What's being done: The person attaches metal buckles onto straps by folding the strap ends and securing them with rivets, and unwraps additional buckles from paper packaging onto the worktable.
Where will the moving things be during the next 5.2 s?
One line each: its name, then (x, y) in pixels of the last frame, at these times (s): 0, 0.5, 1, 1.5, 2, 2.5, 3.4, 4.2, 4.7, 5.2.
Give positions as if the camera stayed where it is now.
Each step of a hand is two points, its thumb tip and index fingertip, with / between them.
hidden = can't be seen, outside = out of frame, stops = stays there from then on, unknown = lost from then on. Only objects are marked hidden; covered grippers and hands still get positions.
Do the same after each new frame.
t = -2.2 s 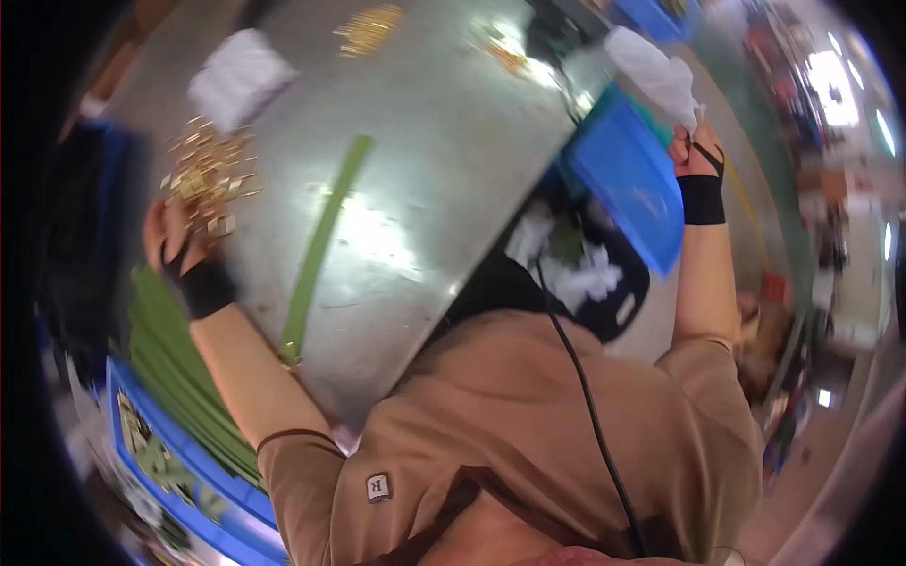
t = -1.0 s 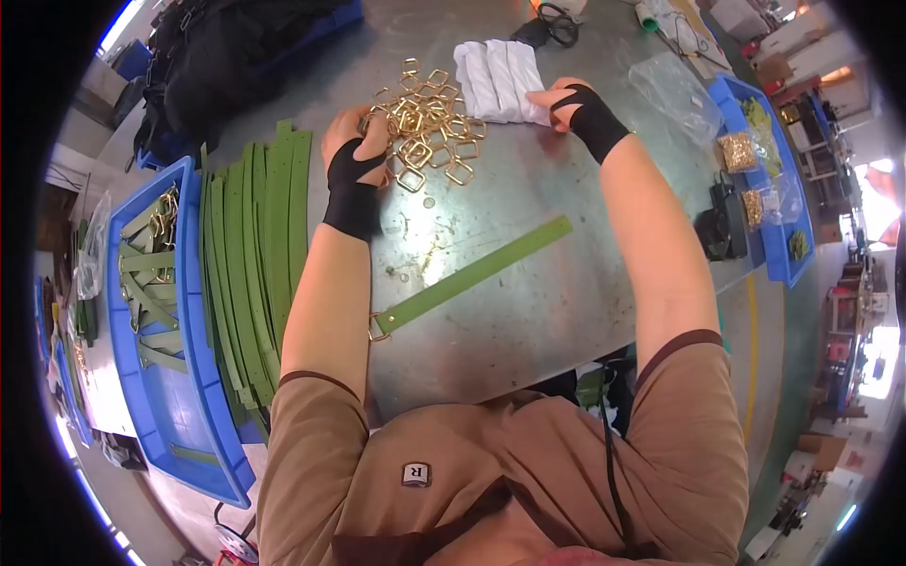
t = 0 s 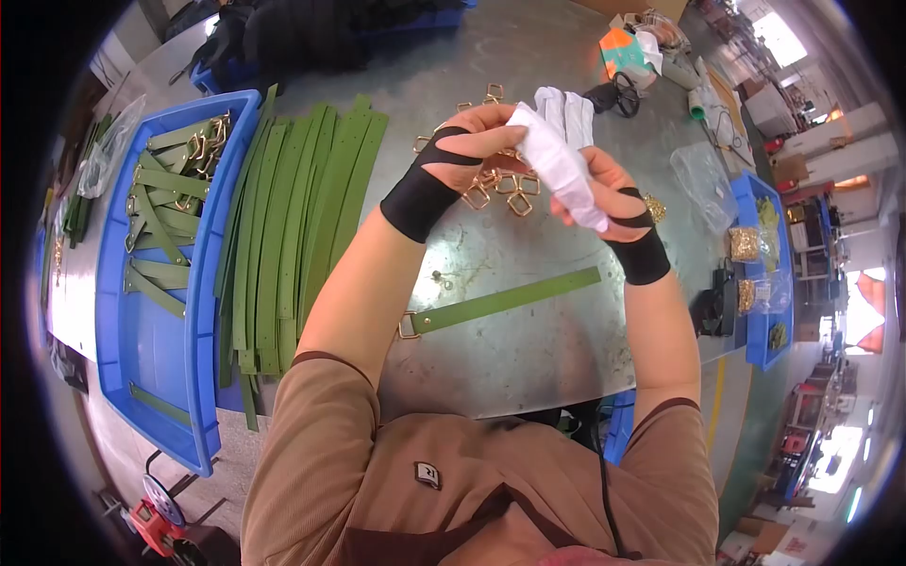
white paper buckle packet: (556, 164) (538, 168) (538, 156) (530, 144) (523, 117) (525, 123) (542, 102) (542, 92) (670, 149) (578, 491)
left hand: (520, 127)/(537, 126) (493, 129)/(495, 122) (513, 138)/(500, 125) (456, 118)/(458, 116) (514, 142)/(492, 128) (510, 148)/(490, 135) (512, 165)/(487, 103) (513, 164)/(487, 103) (503, 136)/(490, 98) (493, 83)/(500, 83)
right hand: (582, 177)/(565, 162) (547, 171)/(531, 151) (554, 156)/(536, 140) (567, 141)/(541, 132) (546, 88)/(543, 85) (533, 94)/(527, 87) (570, 48)/(570, 46) (582, 27)/(583, 26) (730, 203)/(728, 185) (562, 508)/(563, 508)

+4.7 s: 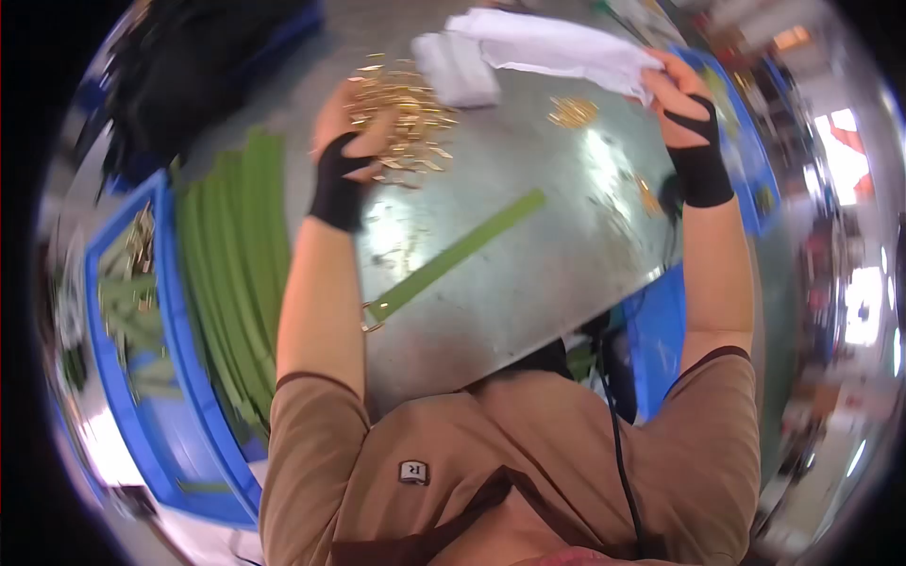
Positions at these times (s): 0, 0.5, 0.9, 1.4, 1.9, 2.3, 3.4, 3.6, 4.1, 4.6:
white paper buckle packet: (559, 50) (628, 416) (614, 390) hidden hidden hidden hidden hidden hidden hidden
white paper buckle packet: (477, 72) (477, 72) (477, 72) (476, 66) (488, 67) (461, 71) (389, 83) (377, 82) (365, 97) (354, 90)
left hand: (391, 113)/(367, 84) (360, 70)/(370, 66) (383, 112)/(367, 93) (359, 116)/(354, 110) (357, 116)/(353, 110) (389, 109)/(378, 94) (371, 131)/(375, 109) (357, 136)/(363, 113) (366, 142)/(361, 123) (393, 142)/(354, 101)
right hand: (650, 77)/(642, 60) (620, 438)/(621, 437) (707, 358)/(707, 355) (472, 71)/(483, 80) (482, 74)/(502, 75) (489, 72)/(483, 63) (423, 29)/(400, 15) (408, 30)/(380, 16) (371, 35)/(350, 36) (375, 18)/(365, 14)

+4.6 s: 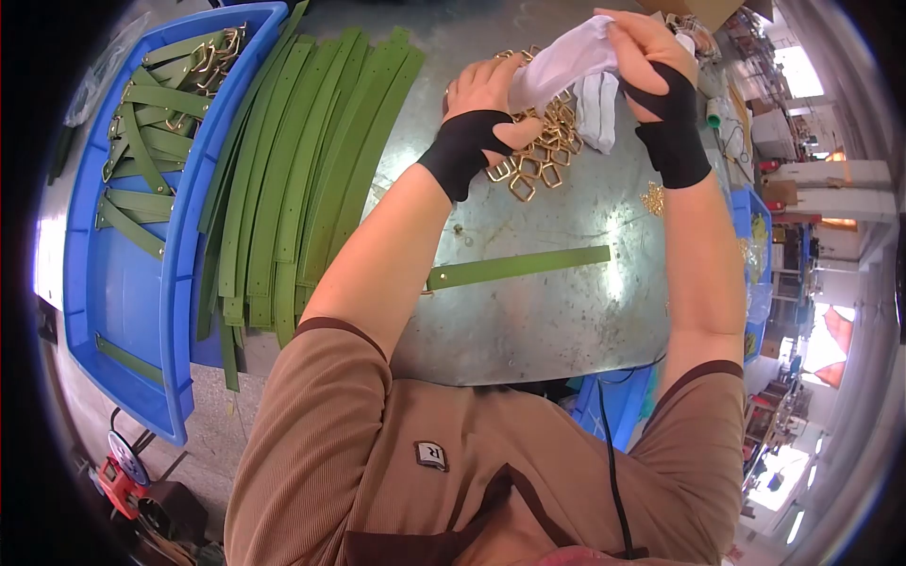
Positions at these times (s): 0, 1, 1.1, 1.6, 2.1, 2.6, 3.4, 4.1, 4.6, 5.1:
white paper buckle packet: (563, 61) (615, 67) (614, 72) (658, 205) (683, 411) (594, 434) (755, 345) (550, 67) (729, 338) (526, 467)
left hand: (530, 120)/(520, 60) (525, 114)/(513, 64) (525, 108)/(514, 63) (655, 197)/(643, 154) (654, 352)/(638, 348) (592, 321)/(590, 322) (603, 266)/(602, 255) (463, 101)/(459, 85) (461, 53)/(467, 52) (650, 254)/(651, 235)
right hand: (627, 23)/(615, 10) (686, 42)/(677, 37) (705, 58)/(692, 56) (725, 178)/(707, 182) (708, 418)/(710, 400) (593, 461)/(592, 455) (776, 356)/(783, 326) (628, 23)/(608, 3) (743, 371)/(743, 361) (529, 482)/(519, 478)

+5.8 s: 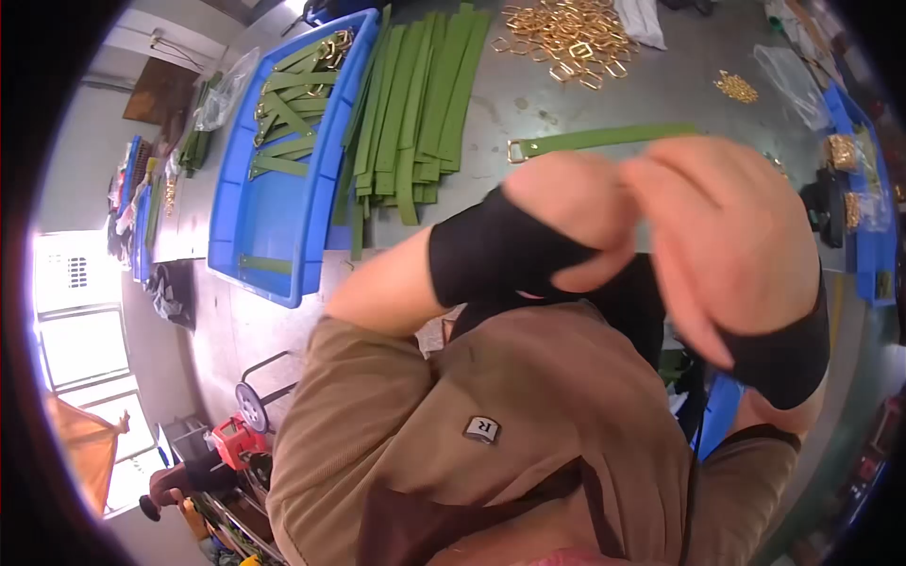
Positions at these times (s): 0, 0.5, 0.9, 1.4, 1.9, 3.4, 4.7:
green strap with gold buckle: (606, 137) (606, 137) (606, 137) (606, 137) (606, 137) (606, 137) (760, 88)
left hand: (620, 259)/(622, 247) (580, 353)/(577, 346) (557, 306)/(549, 303) (523, 280)/(526, 278) (566, 261)/(565, 258) (715, 340)/(717, 323) (679, 172)/(677, 188)
right hand: (703, 235)/(676, 193) (522, 349)/(483, 317) (470, 438)/(433, 399) (386, 454)/(353, 430) (756, 395)/(490, 454) (781, 314)/(778, 312) (819, 126)/(818, 109)

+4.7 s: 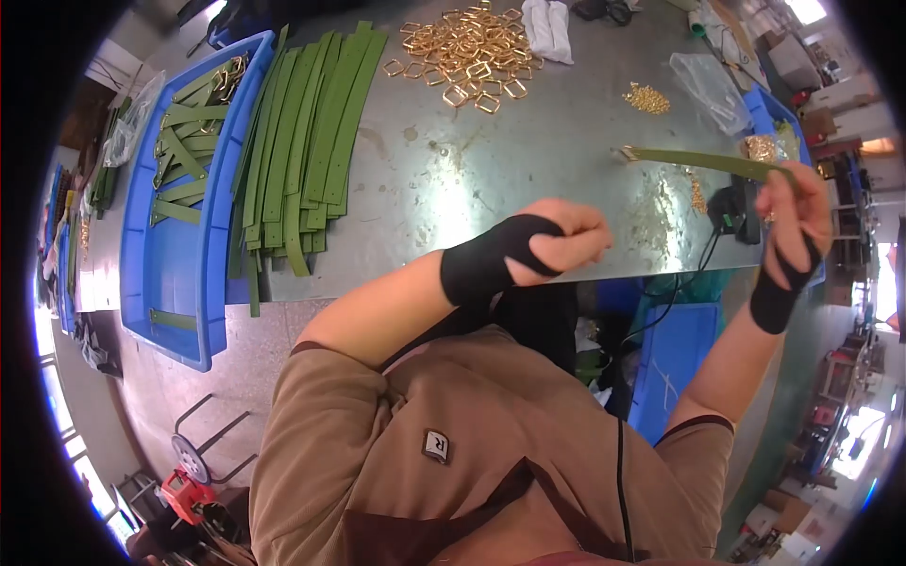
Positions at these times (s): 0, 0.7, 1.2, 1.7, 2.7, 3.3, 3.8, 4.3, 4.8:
green strap with gold buckle: (715, 161) (535, 175) (518, 169) (561, 156) (563, 151) (576, 142) (569, 136) stops
gold metal buckle: hidden hidden (511, 69) (559, 249) (559, 215) (564, 211) (546, 207) (546, 202) (543, 198)
left hand: (600, 237)/(597, 248) (517, 199)/(514, 216) (500, 195)/(496, 211) (557, 192)/(552, 198) (559, 191)/(546, 200) (560, 191)/(561, 202) (544, 192)/(542, 194) (547, 182)/(542, 185) (542, 175)/(539, 180)
right hand: (767, 181)/(770, 164) (532, 100)/(554, 106) (519, 72)/(532, 74) (572, 259)/(578, 251) (572, 238)/(570, 224) (574, 192)/(572, 194) (560, 184)/(562, 187) (566, 173)/(572, 178) (563, 168)/(569, 170)

